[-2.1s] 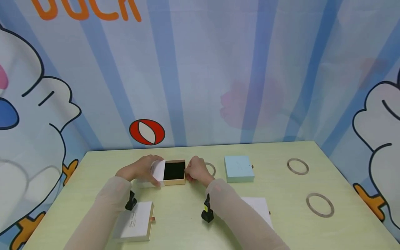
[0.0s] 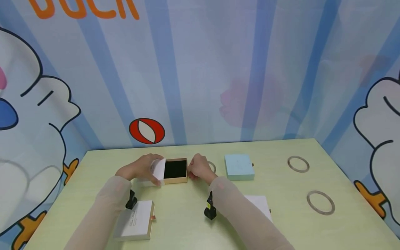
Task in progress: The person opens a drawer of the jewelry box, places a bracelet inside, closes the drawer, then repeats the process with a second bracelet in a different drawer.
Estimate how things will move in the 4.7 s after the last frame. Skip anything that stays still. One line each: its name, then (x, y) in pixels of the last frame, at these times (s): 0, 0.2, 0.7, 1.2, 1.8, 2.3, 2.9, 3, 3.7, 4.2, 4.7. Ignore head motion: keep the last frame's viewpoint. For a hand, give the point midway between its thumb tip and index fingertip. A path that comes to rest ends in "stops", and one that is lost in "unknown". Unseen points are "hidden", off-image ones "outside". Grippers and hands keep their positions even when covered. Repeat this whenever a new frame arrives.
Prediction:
right hand: (190, 167) (190, 167) (192, 166) (196, 162) (198, 161) (199, 165) (200, 166) (200, 166) (200, 165) stops

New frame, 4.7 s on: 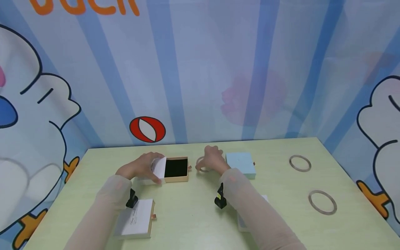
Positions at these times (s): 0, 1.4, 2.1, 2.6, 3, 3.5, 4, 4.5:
gray bangle bracelet: (205, 164) (194, 161) (184, 163) (179, 164) (178, 165) (176, 166) stops
right hand: (200, 161) (191, 158) (183, 161) (179, 163) (177, 164) (174, 165) stops

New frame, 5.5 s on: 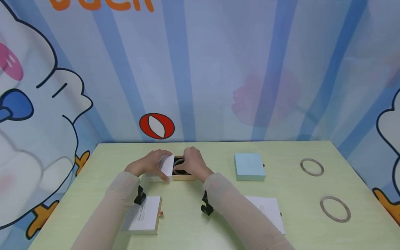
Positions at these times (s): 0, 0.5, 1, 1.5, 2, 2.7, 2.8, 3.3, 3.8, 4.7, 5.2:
right hand: (181, 163) (185, 158) (191, 153) (199, 154) (199, 160) stops

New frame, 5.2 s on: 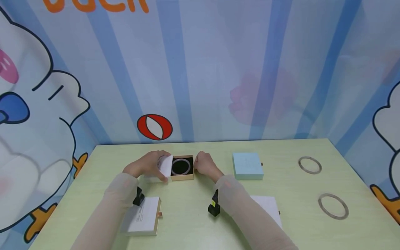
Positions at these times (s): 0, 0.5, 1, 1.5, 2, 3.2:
right hand: (197, 163) (197, 163) (196, 164) (194, 164) (192, 164) (187, 165)

